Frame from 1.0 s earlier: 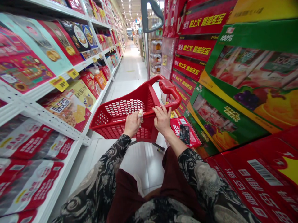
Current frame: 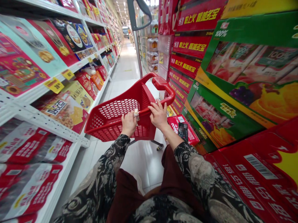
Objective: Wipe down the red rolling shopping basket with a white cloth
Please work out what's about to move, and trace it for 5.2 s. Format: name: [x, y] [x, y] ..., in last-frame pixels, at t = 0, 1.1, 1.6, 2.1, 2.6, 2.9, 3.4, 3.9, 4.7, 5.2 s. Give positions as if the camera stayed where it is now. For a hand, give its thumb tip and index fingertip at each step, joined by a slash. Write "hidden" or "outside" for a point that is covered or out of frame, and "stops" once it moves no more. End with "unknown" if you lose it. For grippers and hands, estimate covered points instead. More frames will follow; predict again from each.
white cloth: [136, 114] [126, 123] [118, 126] [124, 127] [120, 130] [120, 133] [123, 131] [119, 134] [117, 135] [114, 130]
left hand: [135, 116]/[135, 111] [124, 127]/[125, 121] [117, 130]/[117, 124] [122, 131]/[121, 125] [118, 135]/[118, 128] [118, 138]/[117, 131] [121, 136]/[121, 128] [118, 139]/[116, 132] [116, 139]/[115, 132] [114, 133]/[112, 127]
right hand: [152, 113]/[148, 107] [138, 124]/[133, 115] [139, 119]/[135, 111] [136, 123]/[130, 116] [138, 120]/[133, 113] [140, 119]/[135, 111] [141, 123]/[137, 113] [153, 128]/[150, 121] [185, 135]/[183, 129] unknown

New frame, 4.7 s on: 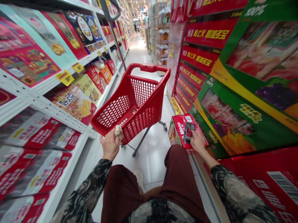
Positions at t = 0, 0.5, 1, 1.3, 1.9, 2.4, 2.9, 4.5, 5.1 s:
red rolling shopping basket: [133, 104] [130, 105] [130, 107] [130, 107] [131, 106] [135, 106] [135, 107] hidden [139, 102]
white cloth: [119, 131] [116, 126] [121, 126] [120, 131] [107, 127] [122, 143] [126, 130] [138, 139] [132, 133]
left hand: [117, 135]/[117, 128] [116, 129]/[114, 122] [123, 129]/[119, 120] [118, 128]/[126, 125] [106, 133]/[111, 130] [112, 133]/[118, 131] [123, 130]/[124, 128] unknown

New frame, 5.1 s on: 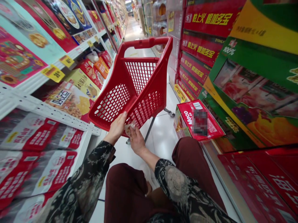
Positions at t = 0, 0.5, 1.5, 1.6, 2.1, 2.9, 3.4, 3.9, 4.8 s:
white cloth: [130, 128] [134, 125] [136, 119] [139, 129] [137, 118] [142, 126] [144, 112] [147, 105] [147, 110]
left hand: [125, 112]/[128, 114] [128, 113]/[134, 115] [128, 114]/[136, 115] [128, 115]/[136, 116] [129, 116]/[135, 116] [131, 114]/[137, 114] [135, 112]/[141, 111] [139, 107]/[143, 109] [140, 107]/[142, 106]
right hand: [131, 138]/[129, 127] [136, 134]/[133, 124] [139, 129]/[133, 123] [143, 135]/[137, 131] [139, 129]/[134, 122] [145, 135]/[139, 128] [146, 123]/[142, 114] [148, 117]/[146, 108] [147, 120]/[144, 113]

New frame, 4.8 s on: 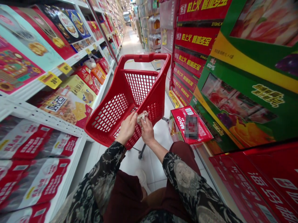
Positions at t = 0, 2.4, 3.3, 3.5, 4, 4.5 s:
white cloth: [142, 116] [134, 123] [144, 122] [141, 109] [146, 116] [145, 121]
left hand: [136, 114]/[138, 113] [124, 114]/[124, 112] [128, 111]/[125, 112] [129, 111]/[126, 112] [132, 111]/[128, 112] [136, 114]/[132, 114]
right hand: [142, 126]/[139, 119] [136, 131]/[133, 127] [145, 127]/[143, 121] [142, 117]/[139, 108] [147, 124]/[145, 115] [147, 128]/[144, 121]

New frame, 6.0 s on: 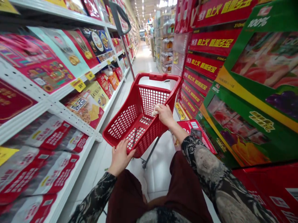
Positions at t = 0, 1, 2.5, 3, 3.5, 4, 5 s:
red rolling shopping basket: [143, 114] [154, 109] [150, 110] [146, 112] [143, 112] [141, 111] [141, 115]
white cloth: [156, 110] [154, 137] [154, 120] [148, 129] [151, 126] [154, 131] [158, 128]
left hand: [134, 148]/[130, 139] [153, 144]/[153, 132] [141, 144]/[141, 133] [147, 144]/[143, 142] [138, 139]/[135, 138] [143, 138]/[142, 138] [150, 139]/[157, 127]
right hand: [159, 110]/[154, 108] [154, 142]/[154, 130] [160, 129]/[155, 122] [154, 140]/[147, 133] [156, 131]/[149, 125] [157, 139]/[154, 134] [158, 136]/[157, 129]

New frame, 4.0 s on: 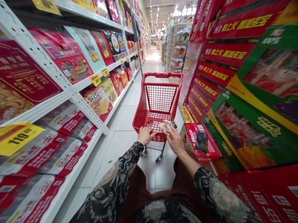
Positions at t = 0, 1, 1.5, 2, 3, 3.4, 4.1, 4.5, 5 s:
red rolling shopping basket: [157, 107] [158, 110] [153, 112] [156, 113] [155, 117] [155, 117] [148, 112] [148, 111] [145, 111]
white cloth: [166, 126] [169, 124] [164, 138] [163, 140] [154, 144] [150, 142] [156, 129] [140, 128] [147, 133]
left hand: [155, 132]/[153, 132] [161, 134]/[168, 124] [153, 136]/[160, 129] [159, 136]/[164, 127] [159, 142]/[156, 138] [155, 137]/[158, 138] [132, 132]/[135, 129] [131, 132]/[139, 127] [129, 134]/[138, 128]
right hand: [169, 134]/[166, 129] [169, 132]/[168, 125] [167, 143]/[163, 139] [166, 147]/[162, 141] [160, 149]/[160, 139] [151, 148]/[149, 136] [158, 132]/[152, 127] [141, 137]/[135, 134] [147, 140]/[143, 135]

